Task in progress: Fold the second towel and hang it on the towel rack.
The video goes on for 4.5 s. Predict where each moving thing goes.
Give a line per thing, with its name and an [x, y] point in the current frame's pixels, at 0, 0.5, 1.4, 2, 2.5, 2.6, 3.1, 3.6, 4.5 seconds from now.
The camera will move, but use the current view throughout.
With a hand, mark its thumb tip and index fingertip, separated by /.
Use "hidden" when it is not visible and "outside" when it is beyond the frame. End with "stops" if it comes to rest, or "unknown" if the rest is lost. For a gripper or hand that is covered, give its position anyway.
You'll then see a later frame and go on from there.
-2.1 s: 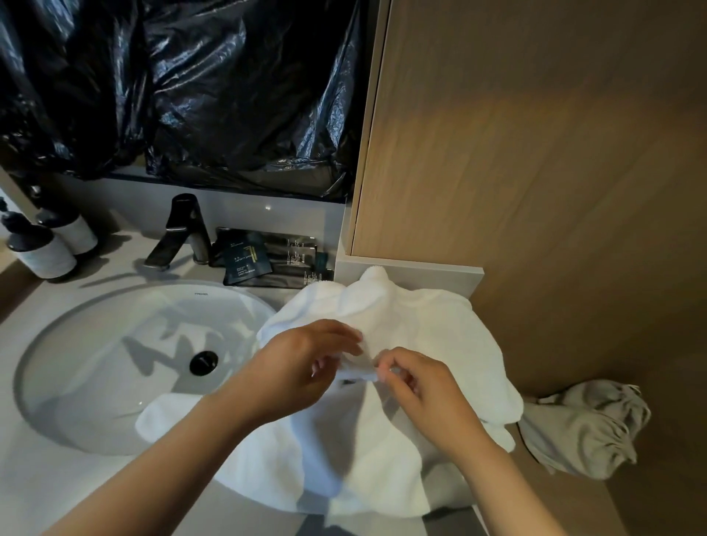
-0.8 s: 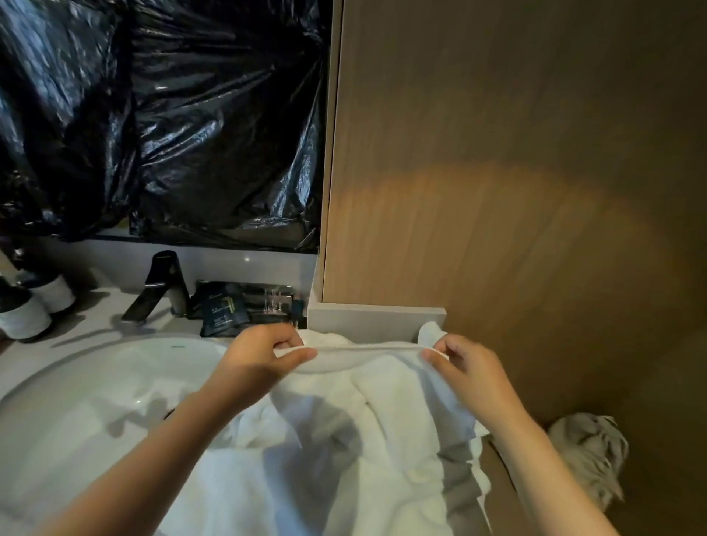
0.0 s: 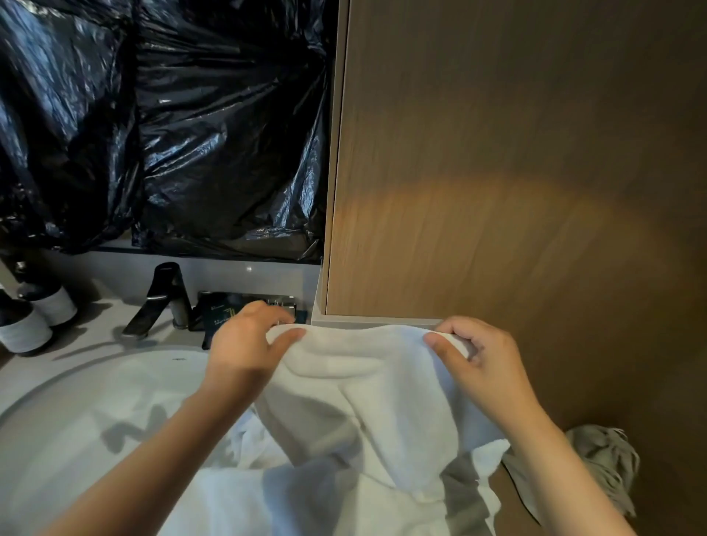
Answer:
white hand towel: [365, 420] [367, 433] [384, 412] [372, 399] [368, 379] [369, 377] [386, 404] [366, 392] [393, 362]
left hand: [301, 326]/[296, 322] [373, 336]/[378, 336] [372, 334]/[374, 289] [355, 297]/[358, 305] [307, 270]/[306, 279] [316, 289]/[311, 280] [395, 322]/[393, 335] [341, 286]/[343, 305] [388, 247]/[390, 242]
right hand: [427, 332]/[432, 351] [394, 321]/[392, 335] [423, 319]/[426, 337] [425, 326]/[428, 340] [453, 314]/[459, 331] [450, 316]/[451, 332] [427, 325]/[431, 339] [474, 347]/[478, 369] [488, 260]/[481, 278]

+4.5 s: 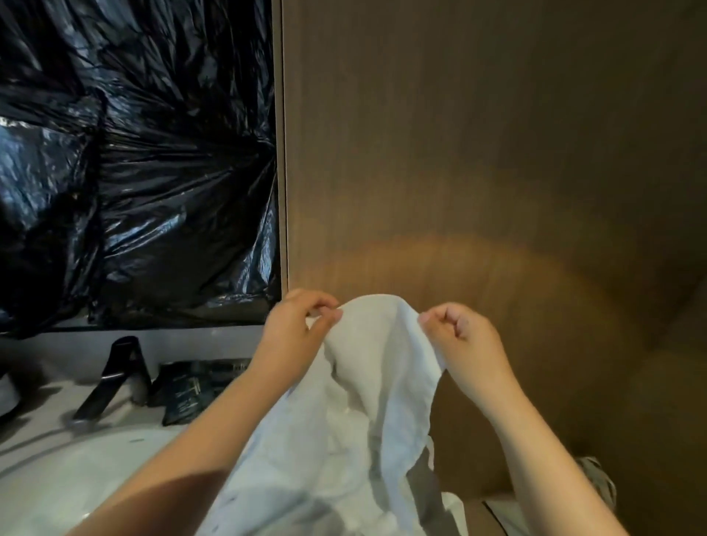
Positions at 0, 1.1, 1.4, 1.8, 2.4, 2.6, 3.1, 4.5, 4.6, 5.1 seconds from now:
white hand towel: [348, 420] [312, 450] [316, 453] [315, 451] [324, 458] [327, 458] [288, 410] [267, 361] [270, 365] [262, 374]
left hand: [336, 309]/[338, 304] [274, 356]/[277, 356] [290, 364]/[295, 360] [296, 365]/[304, 361] [312, 378]/[316, 364] [309, 373]/[317, 359] [266, 259]/[284, 245] [232, 199]/[247, 185] [235, 210]/[248, 195] [214, 227]/[228, 213]
right hand: [422, 314]/[418, 331] [337, 360]/[335, 363] [332, 360]/[330, 365] [326, 361]/[324, 370] [327, 362]/[325, 369] [328, 359]/[326, 368] [327, 301]/[324, 318] [310, 306]/[315, 320] [316, 314]/[321, 329] [331, 330]/[329, 346]

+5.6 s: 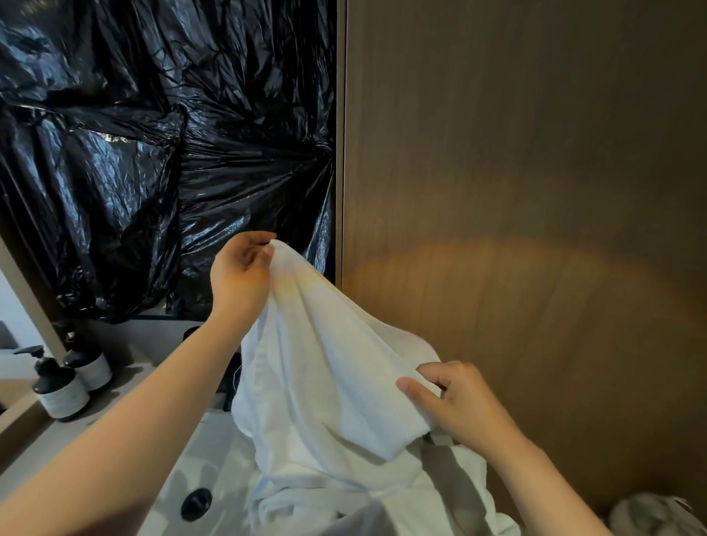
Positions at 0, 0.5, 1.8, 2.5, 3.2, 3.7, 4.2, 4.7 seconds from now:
white hand towel: [329, 381] [337, 389] [380, 320] [362, 389] [380, 418] [373, 414] [395, 378] [397, 370]
left hand: [262, 247]/[274, 237] [258, 262]/[269, 253] [236, 201]/[246, 185] [335, 276]/[335, 268] [357, 366]/[350, 355] [356, 369]/[348, 377] [327, 366]/[314, 393] [310, 353]/[283, 382]
right hand: [400, 377]/[439, 401] [435, 390]/[473, 415] [507, 226]/[515, 227] [422, 299]/[420, 288] [398, 330]/[394, 347] [396, 309]/[393, 323] [425, 252]/[423, 263] [444, 233]/[441, 247]

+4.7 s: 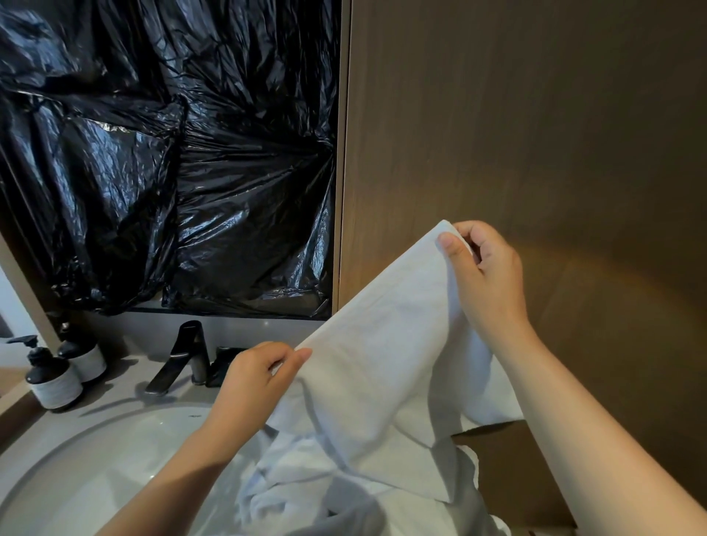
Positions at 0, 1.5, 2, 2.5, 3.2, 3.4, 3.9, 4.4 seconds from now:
white hand towel: [392, 370] [393, 317] [377, 331] [368, 363] [361, 405] [357, 412] [355, 415] [385, 396]
left hand: [305, 350]/[277, 378] [247, 223]/[251, 233] [247, 210]/[246, 223] [276, 261]/[279, 262] [346, 295]/[346, 282] [347, 305]/[344, 291] [347, 326]/[342, 320] [356, 349]/[355, 358]
right hand: [443, 233]/[440, 247] [543, 159]/[531, 169] [538, 197]/[528, 212] [503, 266]/[502, 279] [375, 302]/[368, 284] [370, 311]/[360, 318] [372, 308]/[367, 320] [427, 249]/[420, 272]

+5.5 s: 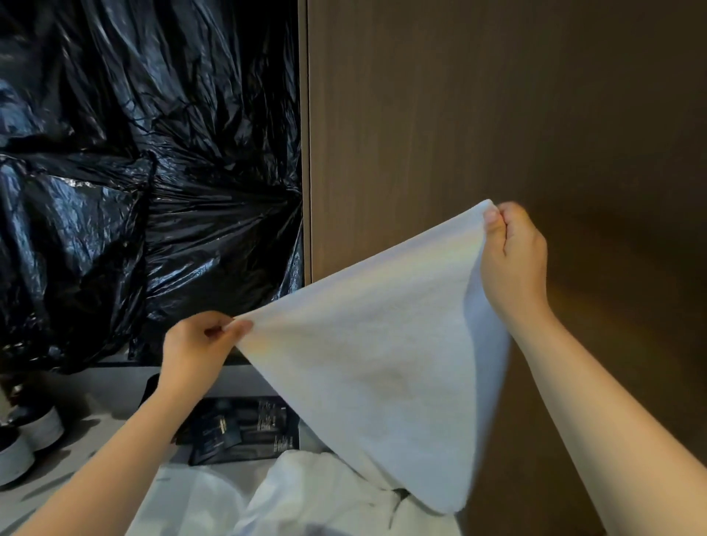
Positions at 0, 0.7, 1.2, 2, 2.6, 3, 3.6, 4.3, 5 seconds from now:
white hand towel: [398, 359] [396, 348] [361, 380] [367, 413] [325, 474] [323, 485] [326, 490] [324, 450] [342, 383]
left hand: [249, 320]/[239, 338] [233, 249]/[231, 270] [238, 257]/[233, 270] [286, 277]/[297, 291] [316, 335]/[325, 340] [322, 356]/[332, 361] [327, 361]/[336, 368] [293, 315]/[302, 314] [269, 254]/[282, 251]
right hand: [494, 209]/[482, 224] [530, 206]/[518, 231] [501, 251]/[503, 283] [458, 269]/[452, 298] [352, 366]/[344, 328] [344, 371]/[346, 360] [343, 358]/[356, 361] [362, 366]/[366, 367] [413, 290]/[414, 298]

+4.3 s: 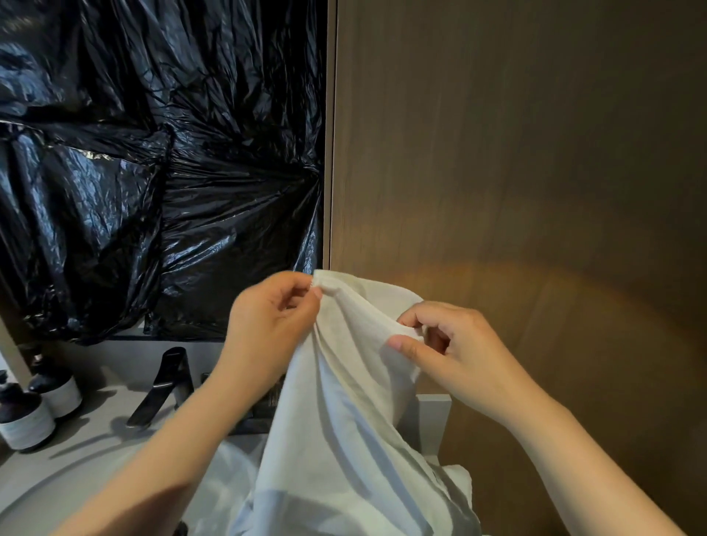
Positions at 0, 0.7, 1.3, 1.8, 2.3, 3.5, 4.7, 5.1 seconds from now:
white hand towel: [348, 420] [366, 357] [392, 352] [377, 358] [380, 374] [436, 367] [415, 375] [412, 389]
left hand: [316, 290]/[325, 290] [293, 229]/[307, 226] [327, 229]/[337, 233] [357, 240]/[364, 236] [365, 246]/[374, 239] [402, 339]/[404, 342] [366, 374]/[337, 383] [357, 374]/[344, 343]
right hand: [387, 341]/[389, 343] [440, 267]/[439, 276] [465, 241]/[469, 231] [438, 259]/[443, 248] [399, 247]/[397, 259] [428, 200]/[438, 228] [481, 207]/[483, 239] [498, 226]/[502, 255]

